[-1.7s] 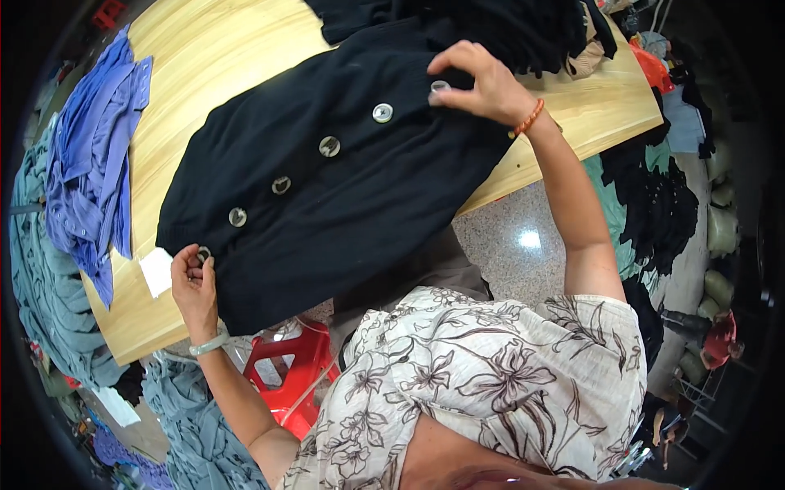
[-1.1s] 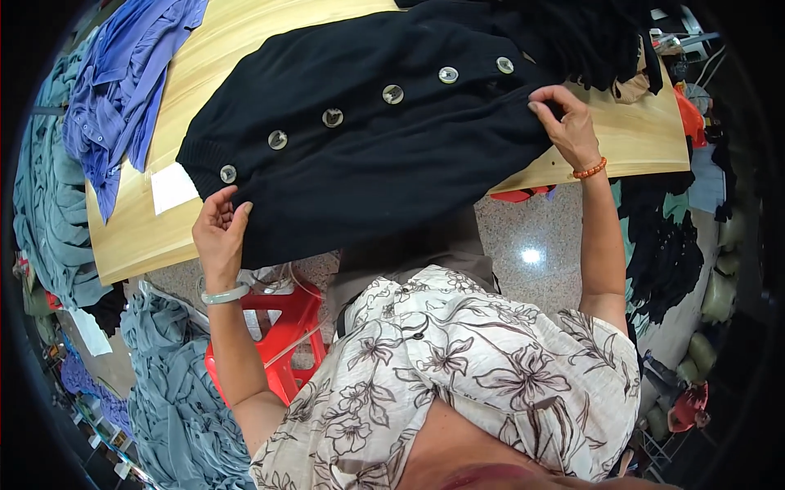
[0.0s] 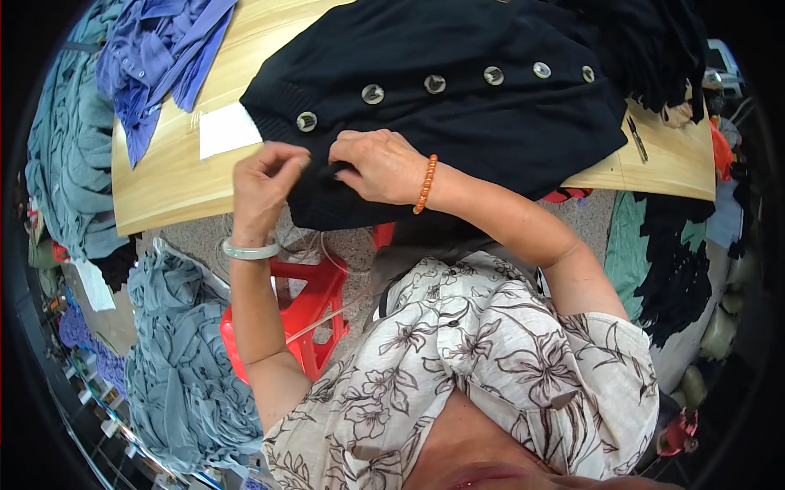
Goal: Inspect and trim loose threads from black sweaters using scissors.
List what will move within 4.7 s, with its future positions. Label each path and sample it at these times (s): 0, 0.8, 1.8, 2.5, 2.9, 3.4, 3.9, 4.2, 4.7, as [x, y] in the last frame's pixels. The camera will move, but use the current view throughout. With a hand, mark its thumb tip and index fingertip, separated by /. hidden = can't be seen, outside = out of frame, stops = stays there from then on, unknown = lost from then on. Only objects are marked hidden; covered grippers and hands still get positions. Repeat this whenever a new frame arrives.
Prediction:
black buttoned cardigan: [435, 110] [453, 111] [437, 111] [458, 101] [459, 107] [467, 101] [462, 101] [470, 95] [474, 100]
left hand: [305, 158]/[305, 151] [308, 145]/[310, 139] [325, 157]/[330, 149] [374, 115]/[366, 100] [365, 115]/[365, 111] [354, 128]/[363, 116] [344, 125]/[332, 121] [422, 96]/[426, 86] [420, 109]/[418, 100]
right hand: [341, 173]/[339, 160] [330, 162]/[325, 142] [370, 159]/[357, 147] [394, 141]/[391, 132] [378, 139]/[383, 117] [388, 138]/[378, 128] [416, 141]/[419, 133] [437, 130]/[438, 121] [428, 134]/[434, 122]

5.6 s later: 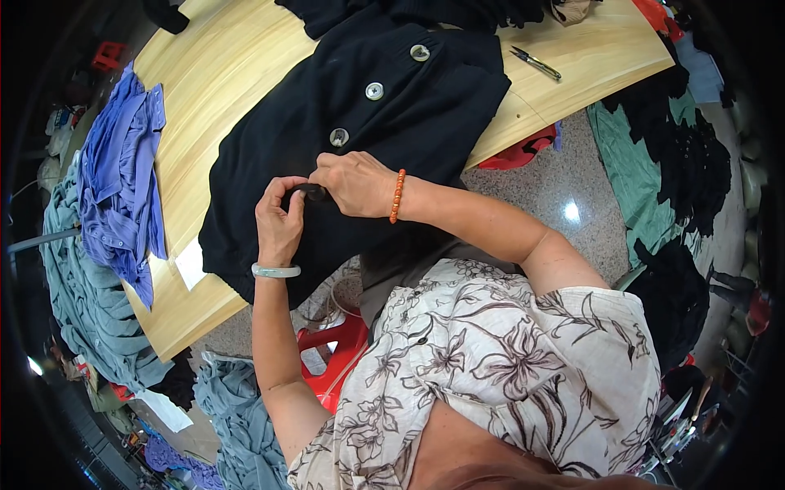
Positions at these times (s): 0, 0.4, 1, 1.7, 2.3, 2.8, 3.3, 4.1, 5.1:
black buttoned cardigan: [350, 141] [351, 145] [373, 116] [356, 137] [346, 164] [371, 157] [389, 160] [394, 163] [454, 158]
left hand: [300, 190]/[302, 184] [308, 172]/[303, 166] [344, 143]/[341, 141] [332, 170]/[335, 157] [321, 184]/[309, 180] [370, 126]/[364, 118] [355, 134]/[358, 131] [335, 145]/[341, 138] [401, 91]/[393, 90]
right hand: [331, 186]/[321, 182] [375, 156]/[374, 149] [361, 163]/[358, 150] [362, 168]/[355, 152] [371, 170]/[375, 157] [393, 146]/[394, 140] [373, 151]/[379, 137] [368, 157]/[366, 150] [419, 112]/[425, 108]

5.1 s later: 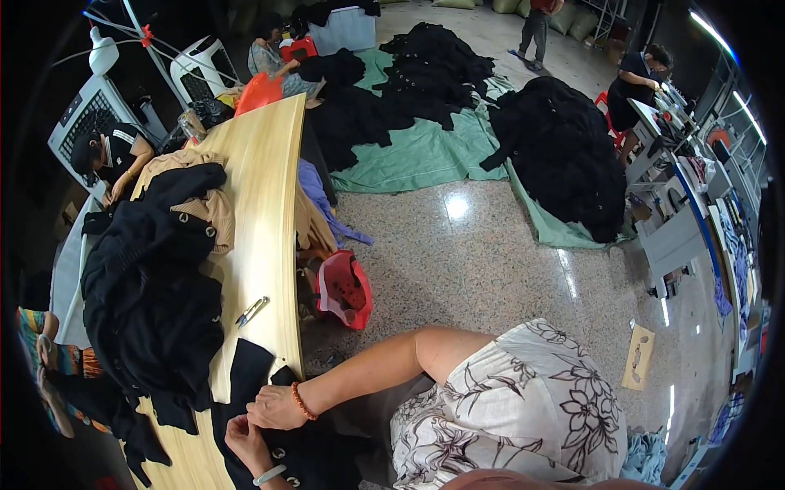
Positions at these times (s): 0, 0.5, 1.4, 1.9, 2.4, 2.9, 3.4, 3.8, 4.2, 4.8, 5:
black buttoned cardigan: [288, 441] [292, 443] [289, 453] [306, 479] [286, 486] stops
left hand: [251, 416]/[249, 420] [256, 422]/[253, 416] [268, 436]/[257, 435] outside outside outside outside outside outside unknown
right hand: [266, 420]/[265, 413] [268, 419]/[269, 412] [275, 425]/[279, 416] [276, 432]/[247, 432] [251, 429]/[224, 421] [248, 432]/[222, 425] [248, 422]/[218, 415] [253, 411]/[219, 404] stops

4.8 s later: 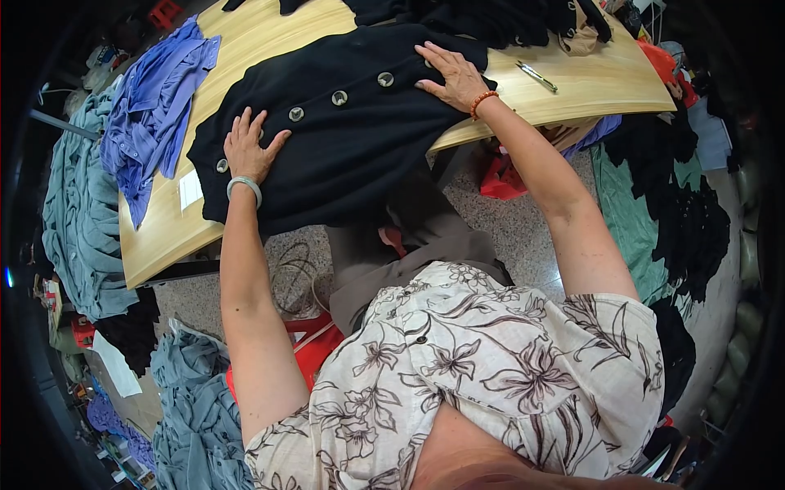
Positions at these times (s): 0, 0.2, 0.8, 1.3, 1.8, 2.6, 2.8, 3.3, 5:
black buttoned cardigan: [341, 126] [341, 126] [341, 123] [331, 126] [301, 95] [262, 72] [268, 80] outside hidden
right hand: [418, 83]/[418, 46] [421, 80]/[422, 44] [417, 94]/[426, 55] [318, 110]/[302, 46] [310, 64]/[307, 40] [273, 61]/[274, 8] [286, 71]/[281, 41] outside [293, 85]/[279, 78]

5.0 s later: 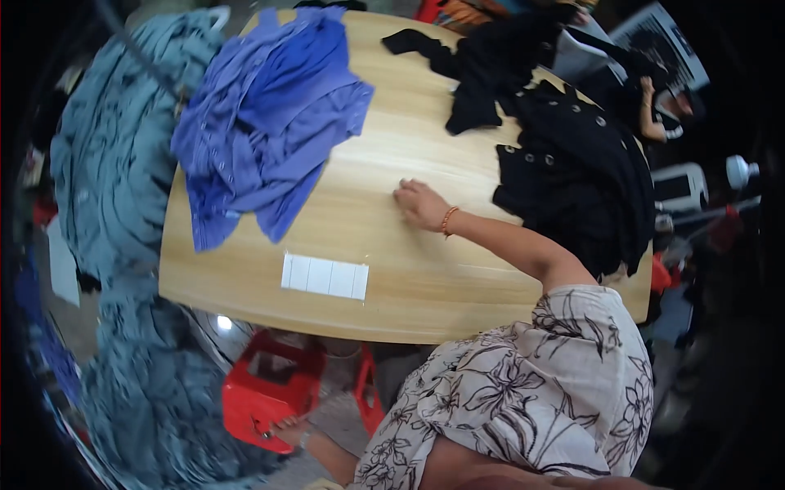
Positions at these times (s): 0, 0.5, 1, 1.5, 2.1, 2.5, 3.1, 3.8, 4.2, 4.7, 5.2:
black buttoned cardigan: hidden hidden hidden hidden [547, 174] [547, 174] [549, 173] [510, 202] [495, 199] [516, 205] [491, 205]
pile of black sweaters: [577, 184] [577, 184] [577, 184] [577, 184] [577, 184] [577, 184] [545, 179] [507, 192] [476, 190] [487, 191] [487, 191]
tan knit sweater: [604, 249] [604, 249] [604, 249] [604, 249] [604, 249] [604, 249] [604, 249] [576, 270] [567, 261] [572, 270] [572, 270]
small metal thread snips: [562, 292] [562, 292] [562, 292] [534, 269] [570, 278] [591, 262] [591, 262] hidden hidden hidden hidden
red-handled corded tool with metal blade: [264, 431] [379, 231] [569, 248] [544, 267] [577, 286] [591, 272] [591, 276] [551, 259] [543, 270] [591, 225] [525, 145]
left hand: [266, 428]/[268, 419] [377, 345]/[372, 331] [412, 297]/[420, 284] [424, 294]/[431, 283] [501, 288]/[507, 279] [608, 204]/[618, 199] [575, 204]/[573, 179] [507, 262]/[512, 233] [468, 266]/[481, 241] [464, 179]/[466, 153] [474, 245]/[488, 228]
right hand: [406, 213]/[394, 193] [357, 271]/[338, 264] [551, 245]/[547, 239] [532, 276]/[536, 280] [566, 279]/[563, 286] [584, 270]/[580, 275] [585, 273]/[581, 274] [548, 267]/[549, 264] [536, 276]/[536, 275] [579, 225]/[575, 234] [517, 158]/[520, 162]

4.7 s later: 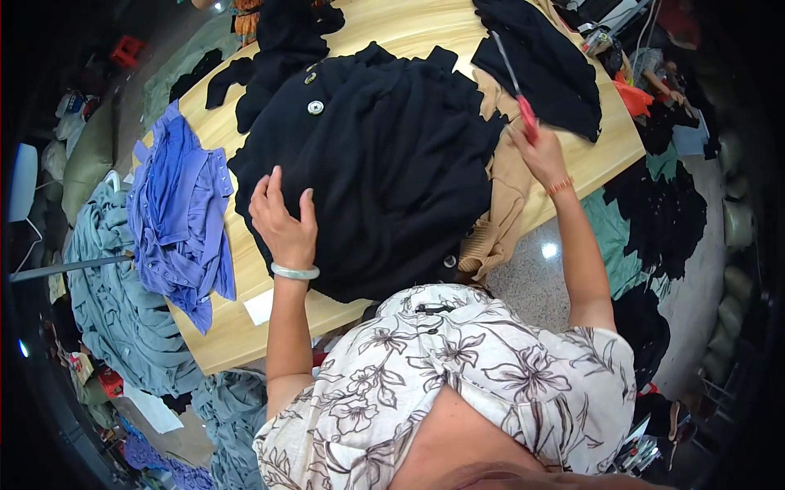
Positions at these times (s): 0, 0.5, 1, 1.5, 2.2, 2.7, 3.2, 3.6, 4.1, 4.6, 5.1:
black buttoned cardigan: [386, 171] [389, 170] [419, 175] [417, 167] [433, 159] [430, 180] [415, 179] [426, 177] [396, 155] [397, 170] [390, 164]
red-handled corded tool with metal blade: [527, 118] [406, 72] [541, 146] [430, 66] [491, 41] [527, 67] [499, 124] [462, 89] [533, 21] [511, 119] [392, 192]
left hand: [307, 191]/[285, 171] [363, 243]/[358, 223] [358, 247]/[342, 218] [360, 234]/[347, 214] [361, 232]/[357, 225] [301, 227]/[288, 218] [406, 283]/[417, 261] [421, 304]/[435, 287] [237, 185]/[243, 174] [305, 196]/[296, 187] [304, 199]/[294, 193]
right hand: [509, 128]/[514, 139] [404, 93]/[415, 91] [531, 165]/[535, 162] [411, 91]/[437, 87] [480, 62]/[488, 67] [510, 87]/[514, 90] [488, 137]/[491, 142] [449, 116]/[466, 108] [509, 45]/[521, 52] [512, 130]/[515, 117] [413, 202]/[404, 180]

